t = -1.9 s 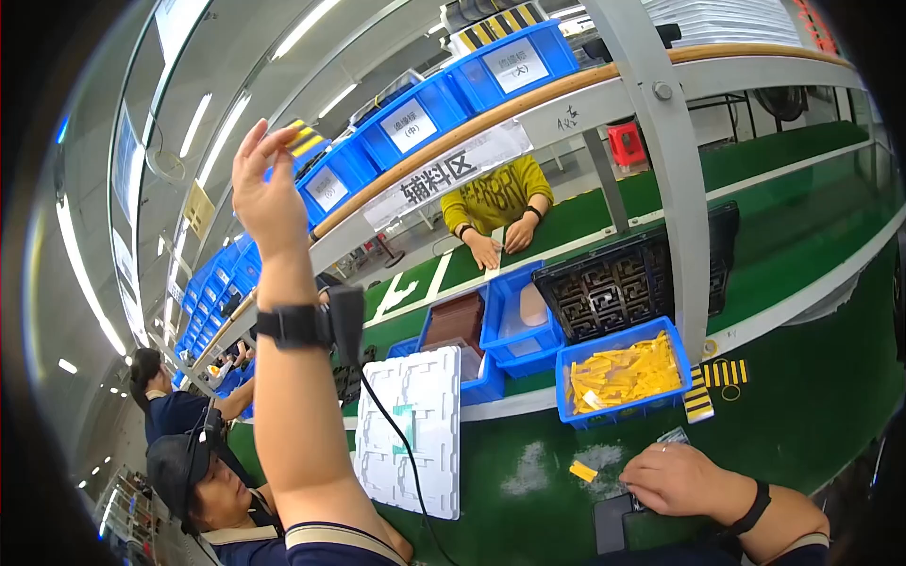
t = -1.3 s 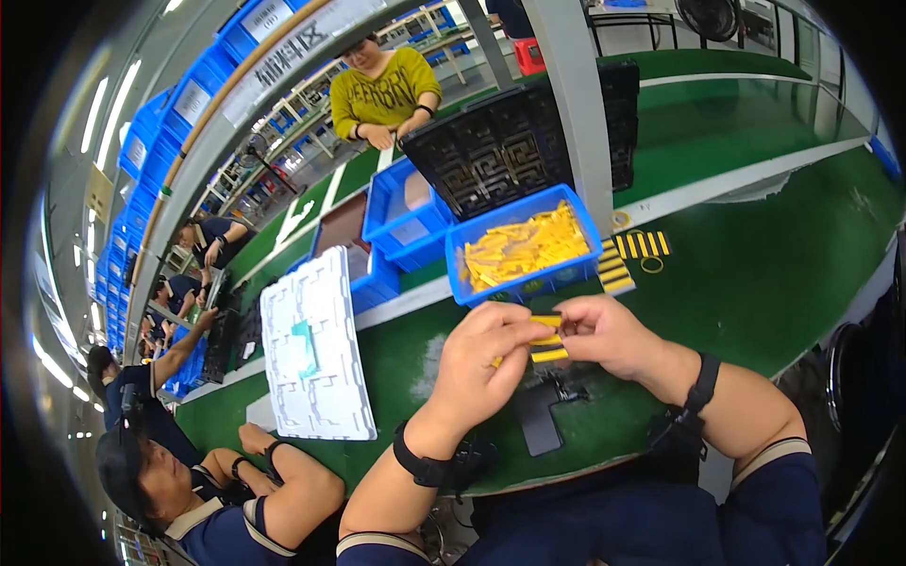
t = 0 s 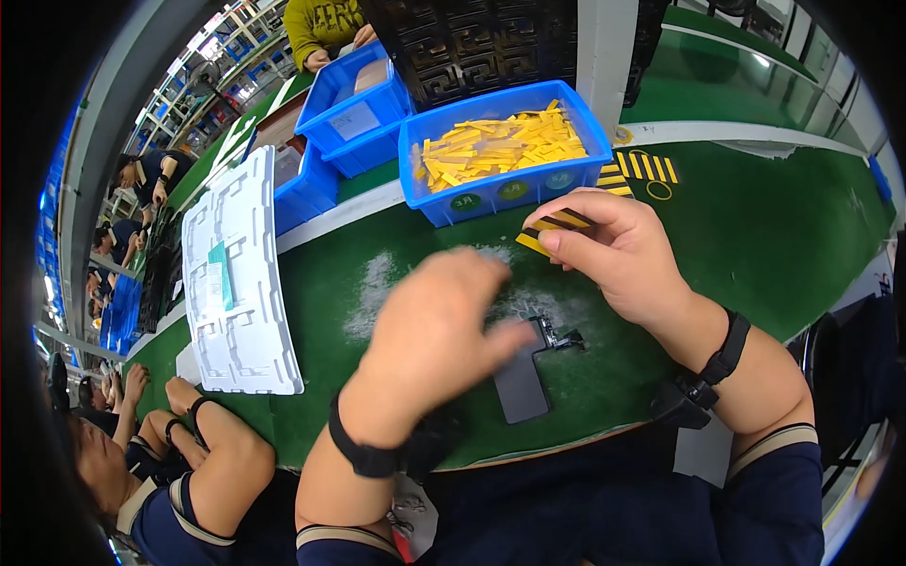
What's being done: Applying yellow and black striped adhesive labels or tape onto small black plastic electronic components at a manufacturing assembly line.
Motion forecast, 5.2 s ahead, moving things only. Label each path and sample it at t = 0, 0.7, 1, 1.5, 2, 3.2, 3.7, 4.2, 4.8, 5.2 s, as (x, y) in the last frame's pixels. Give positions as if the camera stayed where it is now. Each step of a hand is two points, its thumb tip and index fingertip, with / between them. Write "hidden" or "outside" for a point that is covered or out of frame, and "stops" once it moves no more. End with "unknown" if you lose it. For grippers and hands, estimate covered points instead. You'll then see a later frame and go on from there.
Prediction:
yellow and black striped label sheet: (553, 231) (567, 263) (577, 233) (606, 195) (587, 207) (402, 191) (323, 178) (308, 165) (311, 162) (362, 164)
white scissors: hidden hidden hidden hidden hidden hidden hidden hidden (287, 125) (500, 92)
black L-shaped battery: (520, 374) (536, 328) (539, 315) (532, 305) (524, 342) (525, 353) stops
left hand: (517, 331)/(503, 278) (533, 299)/(525, 281) (524, 286)/(521, 261) (513, 279)/(508, 254) (515, 305)/(516, 281) (388, 206)/(369, 172) (319, 190)/(302, 167) (297, 177)/(290, 163) (300, 171)/(301, 163) (346, 167)/(349, 164)
right hand: (544, 240)/(530, 220) (560, 265)/(552, 246) (567, 238)/(563, 219) (593, 197)/(585, 176) (579, 209)/(561, 189) (372, 155)/(351, 140) (326, 166)/(306, 172) (330, 150)/(324, 151) (307, 97)/(290, 104) (613, 116)/(572, 79)

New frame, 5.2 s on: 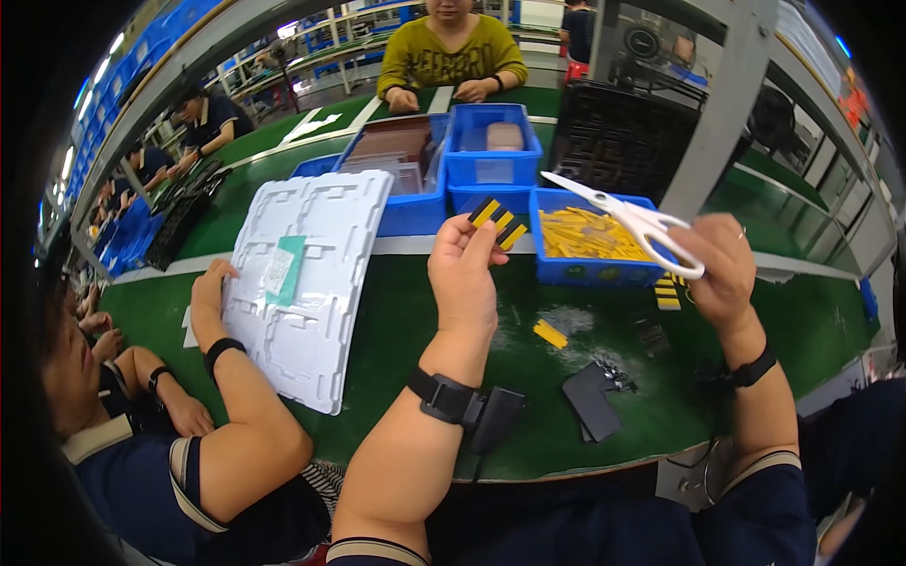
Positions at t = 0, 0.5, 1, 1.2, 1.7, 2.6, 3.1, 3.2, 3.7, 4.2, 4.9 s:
yellow and black striped label sheet: (498, 224) (544, 263) (560, 264) (556, 236) (583, 222) (587, 227) (588, 228) (588, 228) (587, 230) (593, 237) (593, 243)
white scissors: (626, 216) (652, 246) (650, 253) (649, 273) (627, 290) (625, 297) stops
left hand: (486, 221)/(484, 218) (540, 257)/(535, 251) (564, 272)/(556, 253) (562, 247)/(555, 234) (590, 229)/(586, 217) (602, 245)/(596, 220) (602, 243)/(598, 224) (603, 244)/(596, 221) (607, 248)/(597, 222) (603, 234)/(605, 225) (598, 234)/(606, 233)
right hand: (687, 256)/(678, 230) (686, 291)/(680, 272) (667, 287)/(673, 262) (665, 315)/(661, 278) (628, 366)/(641, 293) (623, 383)/(637, 292) (624, 370)/(637, 295) (625, 367)/(635, 296) (629, 351)/(636, 307) (629, 350)/(637, 309) (623, 356)/(636, 305)

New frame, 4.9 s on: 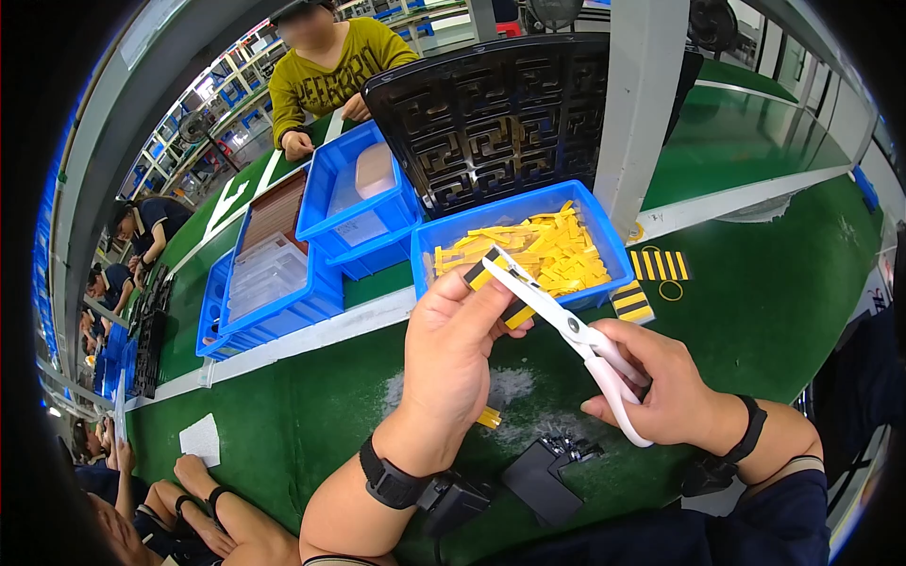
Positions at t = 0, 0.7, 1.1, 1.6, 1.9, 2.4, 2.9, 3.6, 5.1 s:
yellow and black striped label sheet: (497, 287) (523, 308) (522, 308) (510, 292) (456, 238) (528, 254) (476, 244) (343, 217) (509, 327)
white scissors: (578, 333) (583, 331) (583, 329) (586, 307) (575, 316) (568, 333) (583, 318) (515, 326) hidden
left hand: (498, 274)/(516, 263) (527, 290)/(540, 279) (527, 290)/(540, 276) (515, 280)/(521, 263) (477, 274)/(423, 200) (501, 301)/(486, 199) (449, 269)/(427, 196) (361, 258)/(317, 190) (458, 333)/(448, 230)
right hand: (587, 409)/(593, 336) (583, 405)/(591, 337) (588, 396)/(592, 340) (590, 383)/(603, 318) (601, 370)/(621, 302) (616, 373)/(616, 310) (624, 362)/(633, 297) (478, 305)/(464, 305) (544, 371)/(519, 309)

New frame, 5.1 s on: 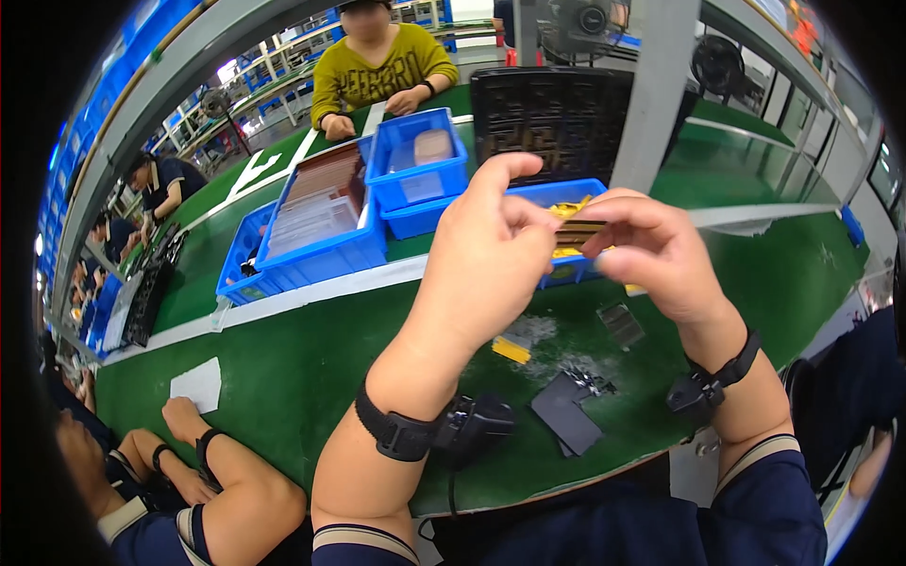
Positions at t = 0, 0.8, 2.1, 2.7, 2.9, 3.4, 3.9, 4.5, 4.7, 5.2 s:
yellow and black striped label sheet: (573, 231) (596, 289) (584, 319) (583, 332) (585, 320) (586, 329) (597, 300) (589, 305) (589, 315) (591, 295)
black L-shaped battery: (565, 412) (575, 414) (579, 374) (576, 368) (580, 367) (571, 356) (570, 348) (574, 351) (567, 349) (551, 329)
left hand: (539, 232)/(533, 171) (584, 430)/(568, 358) (568, 350)/(563, 330) (561, 343)/(557, 321) (568, 347)/(567, 324) (559, 338)/(549, 310) (557, 334)/(555, 304) (563, 339)/(558, 309) (563, 340)/(553, 311) (532, 313)/(522, 291)
right hand: (599, 256)/(581, 219) (589, 294)/(582, 281) (579, 327)/(579, 308) (590, 330)/(596, 320) (596, 321)/(603, 314) (590, 332)/(593, 324) (594, 311)/(597, 301) (585, 317)/(588, 307) (585, 323)/(593, 315) (587, 306)/(587, 293)

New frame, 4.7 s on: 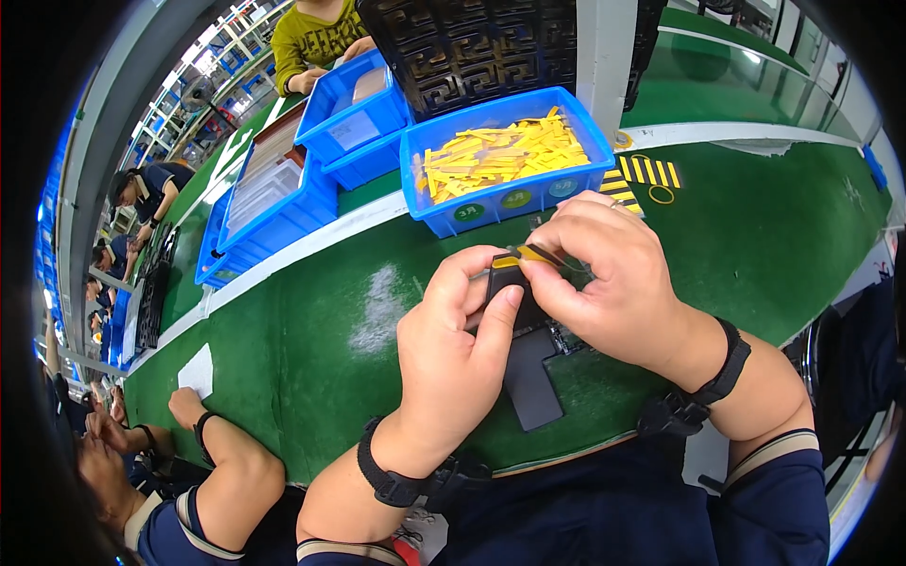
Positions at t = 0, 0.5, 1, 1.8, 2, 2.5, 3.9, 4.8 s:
yellow and black striped label sheet: (541, 256) (546, 228) (530, 313) (526, 310) (525, 310) (522, 304) (526, 246) (525, 259)
black L-shaped battery: (518, 301) (494, 277) (478, 319) (477, 313) (477, 313) (479, 308) (330, 304) (330, 304)
black L-shaped battery: (529, 376) (529, 376) (529, 376) (529, 376) (529, 376) (529, 376) (529, 376) (526, 332)
left hand: (512, 290)/(497, 253) (467, 259)/(455, 232) (450, 264)/(449, 227) (450, 264)/(455, 251) (451, 261)/(456, 249) (463, 265)/(443, 224) (466, 301)/(454, 268) (511, 298)/(511, 276)
right hand: (537, 266)/(546, 256) (542, 243)/(540, 227) (528, 325)/(525, 312) (524, 321)/(518, 311) (524, 319)/(520, 309) (519, 309)/(515, 299) (530, 254)/(524, 236) (536, 259)/(526, 240)

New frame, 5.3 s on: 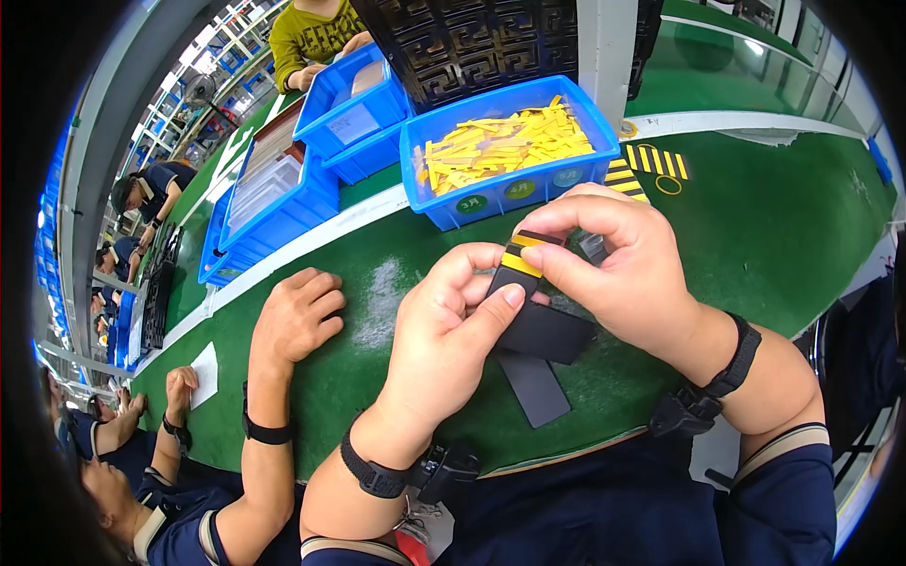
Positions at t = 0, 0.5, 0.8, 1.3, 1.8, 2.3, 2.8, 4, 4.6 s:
yellow and black striped label sheet: (528, 252) (519, 248) (521, 252) (525, 259) (535, 219) (541, 252) (534, 295) (527, 315) (537, 243)
black L-shaped battery: (534, 321) (532, 312) (539, 314) (533, 299) (528, 294) (526, 300) (489, 295) (490, 313) (362, 262)
left hand: (519, 290)/(522, 260) (509, 285)/(504, 251) (513, 290)/(512, 253) (511, 286)/(491, 230) (500, 279)/(500, 233) (511, 286)/(496, 244) (461, 260)/(444, 222) (460, 263)/(461, 255) (341, 250)/(329, 224)
right hand: (538, 253)/(533, 233) (539, 256)/(541, 233) (558, 238)/(554, 229) (535, 273)/(537, 257) (540, 235)/(542, 220) (542, 264)/(548, 253) (536, 304)/(535, 287) (536, 324)/(543, 313) (537, 260)/(547, 251)

